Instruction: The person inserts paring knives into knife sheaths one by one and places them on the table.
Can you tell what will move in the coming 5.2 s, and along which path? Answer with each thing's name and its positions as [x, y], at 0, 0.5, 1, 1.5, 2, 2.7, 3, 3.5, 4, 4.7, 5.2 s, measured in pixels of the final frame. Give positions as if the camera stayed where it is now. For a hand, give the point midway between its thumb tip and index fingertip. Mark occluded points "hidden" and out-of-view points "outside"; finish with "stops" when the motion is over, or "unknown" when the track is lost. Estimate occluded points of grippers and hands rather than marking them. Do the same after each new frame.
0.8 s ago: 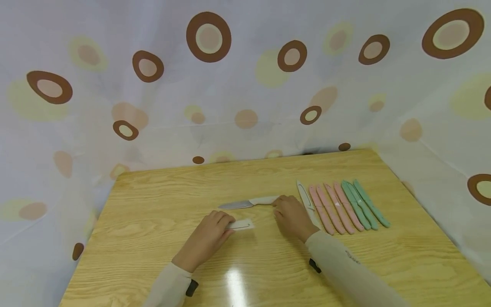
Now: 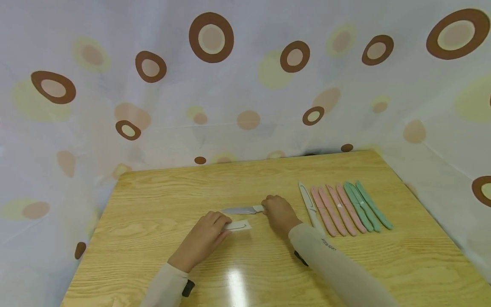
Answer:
white-handled paring knife: [255, 209] [263, 210] [274, 215] [283, 221] [284, 224] [284, 225] [285, 226] [287, 226] [268, 230] [294, 220] [387, 203]
white knife sheath: [232, 226] [234, 224] [232, 221] [230, 219] [230, 221] [229, 221] [230, 222] [232, 227] [248, 231] [271, 218] [373, 188]
left hand: [237, 225] [239, 222] [237, 219] [236, 219] [235, 219] [235, 219] [236, 220] [240, 227] [250, 229] [249, 228] [240, 232]
right hand: [268, 209] [278, 209] [289, 216] [297, 222] [298, 223] [298, 224] [299, 224] [301, 221] [284, 226] [308, 218] [393, 215]

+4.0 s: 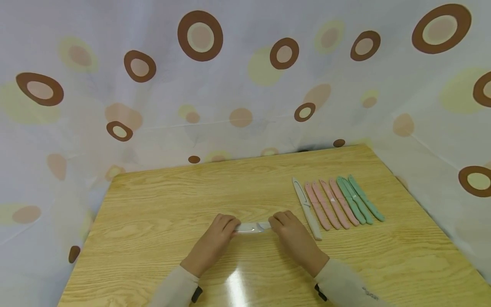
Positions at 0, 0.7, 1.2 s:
white-handled paring knife: [262, 226] [288, 216] [378, 196]
white knife sheath: [242, 228] [266, 214] [365, 182]
left hand: [244, 226] [243, 226] [235, 230]
right hand: [278, 222] [302, 214] [384, 208]

